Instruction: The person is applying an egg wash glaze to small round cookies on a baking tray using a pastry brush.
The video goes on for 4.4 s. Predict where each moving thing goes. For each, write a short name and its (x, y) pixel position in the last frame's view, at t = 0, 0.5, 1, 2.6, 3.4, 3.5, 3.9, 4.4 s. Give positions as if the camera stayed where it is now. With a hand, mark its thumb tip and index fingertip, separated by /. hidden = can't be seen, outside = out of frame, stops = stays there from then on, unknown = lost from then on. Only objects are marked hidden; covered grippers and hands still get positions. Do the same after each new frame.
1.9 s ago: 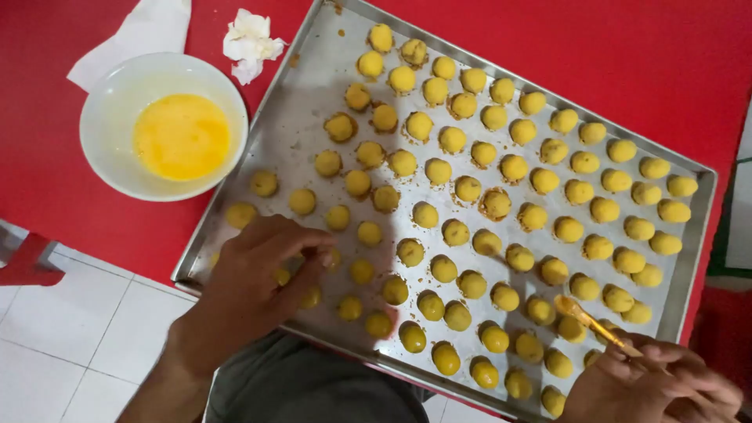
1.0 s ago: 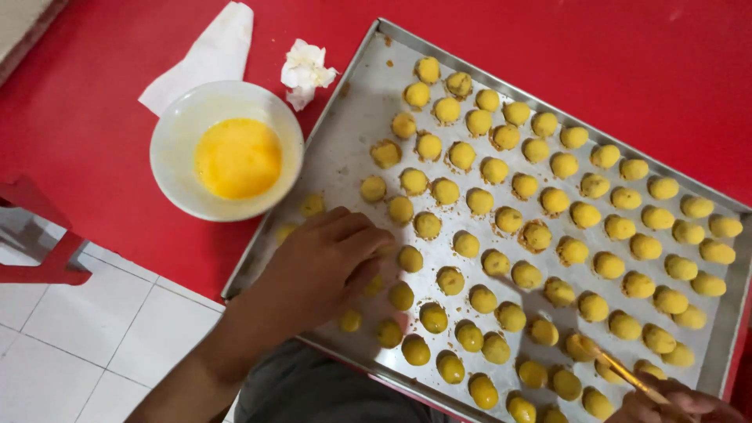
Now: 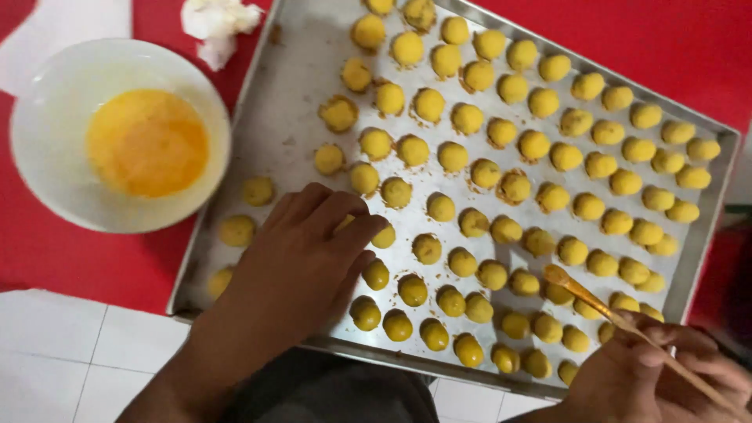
wooden-handled pastry brush: (652, 345) (693, 390) (706, 418) hidden (282, 104) (266, 102) (250, 98) (242, 91)
small round yellow cookie: (478, 308) hidden hidden (304, 230) (278, 259) (270, 257) (261, 257) (287, 252)
left hand: (360, 256)/(380, 228) (481, 311)/(477, 325) (478, 310)/(477, 319) (282, 269)/(277, 220) (247, 296)/(257, 245) (239, 297)/(252, 245) (221, 286)/(241, 238) (245, 271)/(270, 234)
right hand: (651, 356)/(701, 365) (653, 363)/(702, 385) (676, 394)/(714, 416) unknown

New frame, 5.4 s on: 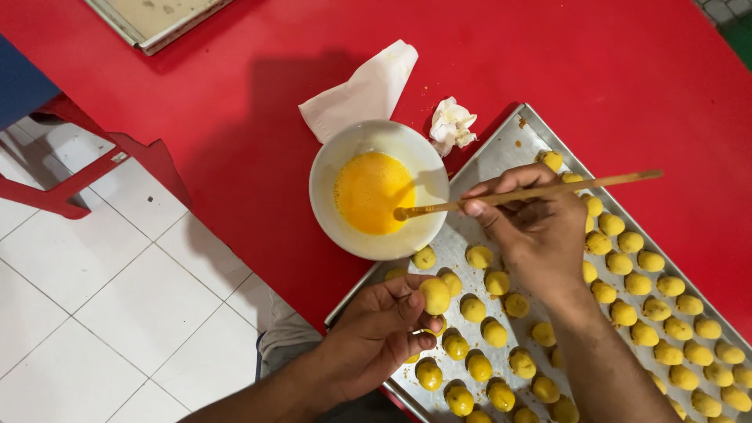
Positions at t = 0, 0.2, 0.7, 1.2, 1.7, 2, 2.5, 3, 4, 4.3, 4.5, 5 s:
wooden-handled pastry brush: (531, 194) (524, 195) (544, 195) (555, 208) (571, 222) (710, 343) outside outside outside outside outside outside
small round yellow cookie: (434, 295) (433, 296) (431, 292) (432, 287) (454, 277) (500, 291) (607, 400) (611, 409) (606, 418) outside outside (607, 411)
left hand: (423, 297)/(430, 284) (421, 297)/(430, 285) (421, 295)/(428, 281) (424, 291)/(430, 284) (446, 285)/(463, 259) (493, 297)/(487, 278) (607, 403)/(588, 381) (614, 411)/(593, 397) (602, 407)/(601, 402) (609, 412)/(608, 408) (615, 414)/(614, 419) (608, 406)/(593, 397)
right hand: (465, 205)/(491, 196) (464, 208)/(488, 198) (489, 200)/(512, 197) (548, 195)/(553, 209) (581, 227)/(585, 227) (730, 353)/(735, 347) outside outside outside outside outside outside

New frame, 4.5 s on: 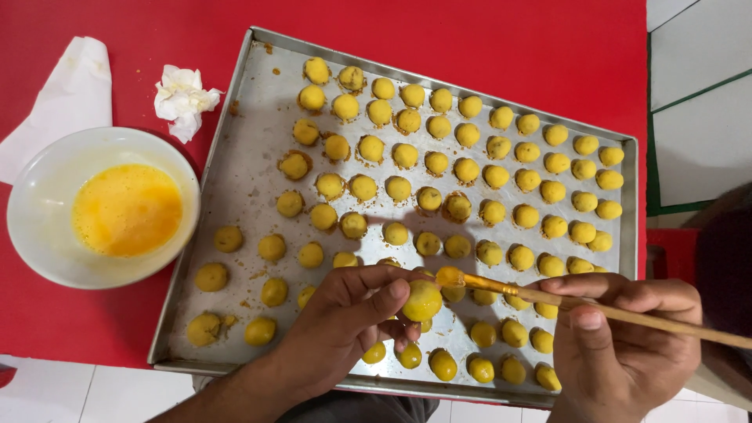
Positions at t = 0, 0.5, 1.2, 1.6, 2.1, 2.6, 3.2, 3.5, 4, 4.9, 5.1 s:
wooden-handled pastry brush: (602, 310) (592, 345) (595, 322) (597, 323) (594, 324) (589, 322) (594, 307) (516, 223) (215, 161) (225, 134) (244, 136)
small round yellow cookie: (421, 300) (412, 285) (416, 295) (417, 298) (411, 294) (407, 290) (407, 288) (374, 284) (245, 303) (239, 286) (230, 276)
left hand: (402, 287)/(427, 288) (403, 283)/(403, 279) (400, 289)/(427, 273) (398, 293)/(430, 269) (393, 284)/(407, 274) (387, 274)/(390, 276) (390, 284)/(394, 272) (356, 286)/(356, 271) (230, 309)/(233, 291) (223, 290)/(225, 280) (207, 281)/(217, 271)
right hand: (586, 304)/(626, 304) (571, 342)/(618, 336) (574, 317)/(623, 315) (574, 318)/(620, 317) (571, 319)/(618, 317) (568, 317)/(611, 317) (584, 307)/(629, 296) (506, 222)/(545, 210) (178, 199)/(182, 178) (215, 133)/(221, 136) (254, 127)/(246, 129)

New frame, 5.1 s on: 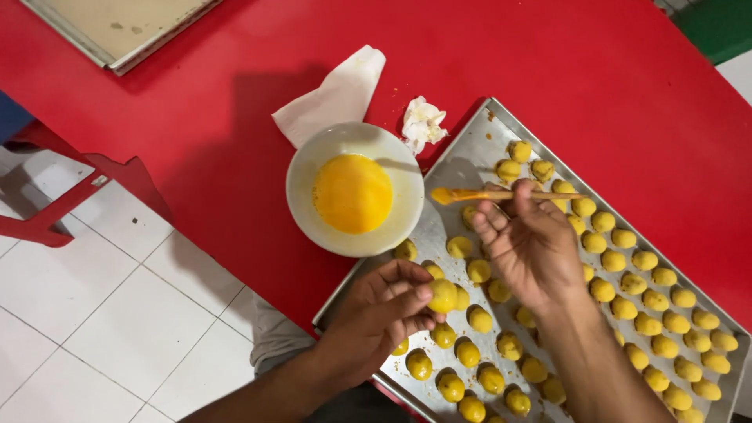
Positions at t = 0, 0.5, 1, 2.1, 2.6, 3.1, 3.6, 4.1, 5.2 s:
wooden-handled pastry brush: (508, 195) (654, 317) (689, 336) (705, 372) (710, 391) (700, 378) (699, 401) (695, 314) (489, 158)
small round yellow cookie: (441, 295) (475, 291) (498, 312) (503, 320) (500, 320) (496, 328) (496, 315) (487, 314) (453, 292)
left hand: (426, 291)/(422, 282) (460, 286)/(456, 280) (485, 305)/(482, 293) (492, 310)/(499, 296) (487, 308)/(488, 298) (490, 311)/(502, 306) (487, 296)/(479, 296) (477, 296)/(468, 297) (443, 284)/(426, 284)
right hand: (519, 193)/(518, 193) (630, 319)/(659, 305) (662, 336)/(700, 324) (674, 373)/(725, 364) (673, 387)/(729, 386) (665, 378)/(717, 375) (659, 397)/(713, 394) (661, 309)/(703, 301) (444, 177)/(463, 169)

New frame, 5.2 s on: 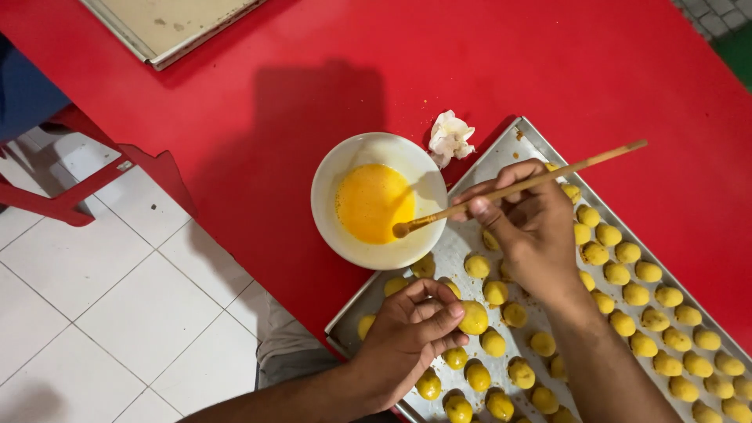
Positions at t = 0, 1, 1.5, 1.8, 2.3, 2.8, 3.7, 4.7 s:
wooden-handled pastry brush: (522, 186) (707, 347) (723, 386) (724, 398) (726, 381) (733, 391) (744, 402) outside
small round yellow cookie: (471, 317) (497, 324) (498, 333) (499, 339) (499, 336) (506, 331) (516, 338) (532, 369)
left hand: (461, 308)/(443, 306) (486, 310)/(482, 303) (488, 320)/(480, 312) (489, 320)/(485, 318) (490, 315)/(485, 312) (495, 333)/(495, 309) (517, 370)/(505, 314) (523, 380)/(524, 355)
right hand: (473, 200)/(493, 194) (659, 344)/(698, 337) (682, 379)/(733, 376) (675, 394)/(725, 386) (685, 376)/(728, 372) (685, 385)/(729, 378) (705, 392)/outside outside

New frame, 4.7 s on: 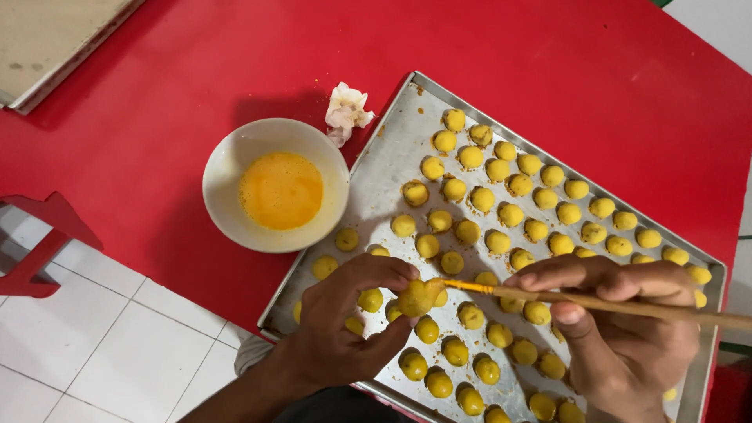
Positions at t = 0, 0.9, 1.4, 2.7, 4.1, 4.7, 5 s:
wooden-handled pastry brush: (597, 303) (584, 293) (411, 165) (420, 164) (481, 186) (477, 213) (495, 184)
small round yellow cookie: (415, 297) (405, 291) (368, 302) (310, 247) (327, 256) (332, 256) (335, 264)
left hand: (413, 311)/(401, 285) (402, 299)/(394, 278) (371, 319)/(347, 296) (316, 265)/(289, 240) (329, 270)/(305, 250) (336, 268)/(314, 249) (339, 284)/(313, 253)
right hand: (565, 309)/(612, 296) (556, 295)/(593, 280) (365, 192)/(375, 178) (421, 167)/(424, 155) (435, 207)/(459, 186) (423, 237)/(447, 217) (448, 205)/(470, 185)

